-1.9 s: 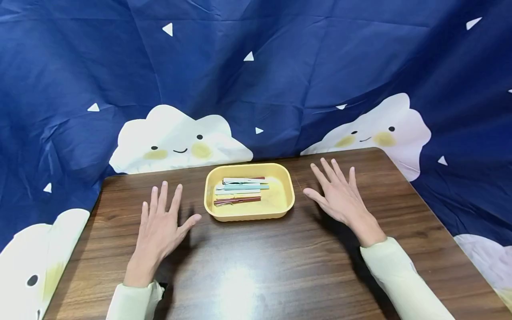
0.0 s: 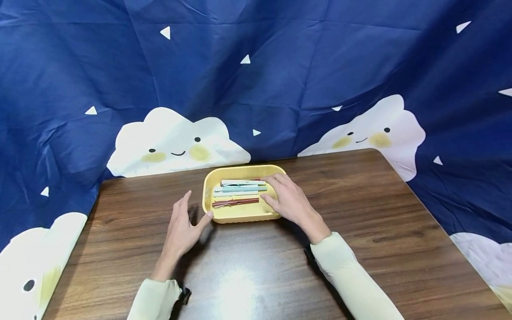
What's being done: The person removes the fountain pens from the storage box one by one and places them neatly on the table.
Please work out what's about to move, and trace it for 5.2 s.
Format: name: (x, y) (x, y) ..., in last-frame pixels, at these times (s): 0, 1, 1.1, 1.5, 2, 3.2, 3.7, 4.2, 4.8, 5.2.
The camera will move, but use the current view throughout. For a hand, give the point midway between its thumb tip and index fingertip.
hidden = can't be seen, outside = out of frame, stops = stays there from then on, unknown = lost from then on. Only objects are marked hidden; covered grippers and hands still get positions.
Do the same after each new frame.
dark red fountain pen: (236, 203) (236, 203) (236, 203) (236, 203) (236, 202) (236, 205) (235, 206) (238, 205) (242, 200) (247, 195)
right hand: (267, 187) (255, 191) (254, 191) (250, 195) (250, 202) (250, 202) (254, 205) (258, 202) (262, 196) (265, 194)

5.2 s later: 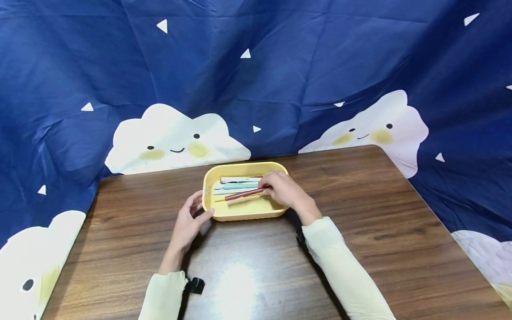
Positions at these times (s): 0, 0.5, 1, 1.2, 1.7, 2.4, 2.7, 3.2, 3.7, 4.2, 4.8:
dark red fountain pen: (247, 193) (253, 190) (266, 184) (274, 182) (290, 177) (313, 175) (317, 175) (320, 175) (322, 176) (318, 179) (317, 179)
right hand: (266, 192) (273, 187) (288, 181) (295, 179) (312, 176) (334, 175) (339, 176) (342, 175) (341, 176) (335, 177) (334, 178)

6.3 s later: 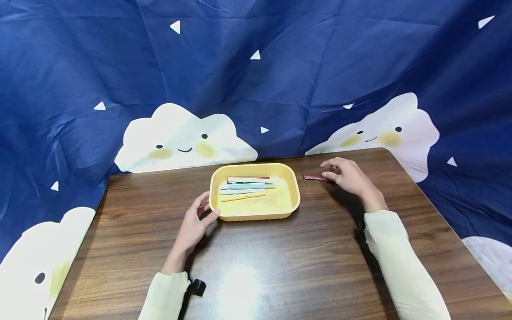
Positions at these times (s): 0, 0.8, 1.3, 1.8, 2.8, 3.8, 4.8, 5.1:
right hand: (328, 170) (308, 169) (292, 175) (273, 180) (259, 189) (257, 198) (262, 195) (262, 195)

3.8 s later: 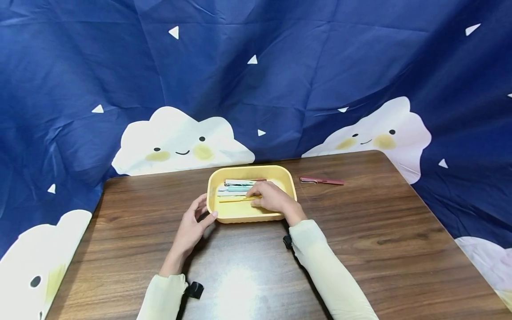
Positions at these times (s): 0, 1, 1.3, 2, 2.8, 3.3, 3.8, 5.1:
yellow fountain pen: (240, 199) (243, 200) (243, 200) (246, 198) (250, 196) (255, 194) (263, 192) (294, 188)
right hand: (254, 200) (259, 197) (259, 196) (263, 196) (267, 193) (271, 192) (280, 190) (311, 189)

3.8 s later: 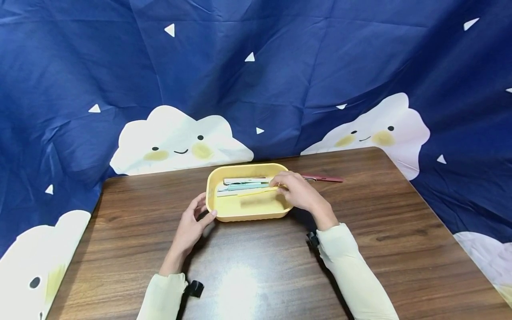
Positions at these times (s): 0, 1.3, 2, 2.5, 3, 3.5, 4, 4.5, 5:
yellow fountain pen: (262, 190) (290, 186) (301, 183) (311, 182) stops
right hand: (279, 188) (310, 187) (322, 186) (332, 187) stops

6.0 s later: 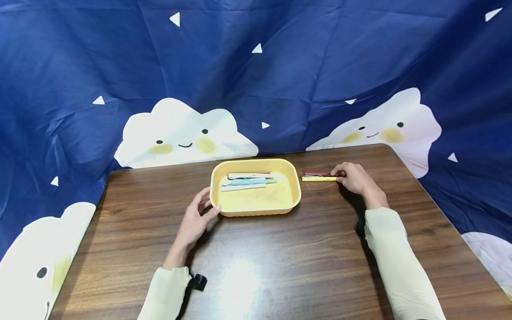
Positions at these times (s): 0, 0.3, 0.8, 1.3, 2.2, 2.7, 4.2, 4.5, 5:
right hand: (340, 177) (338, 175) (330, 171) (318, 170) (291, 170) (279, 172) (260, 183) (259, 185) (263, 184)

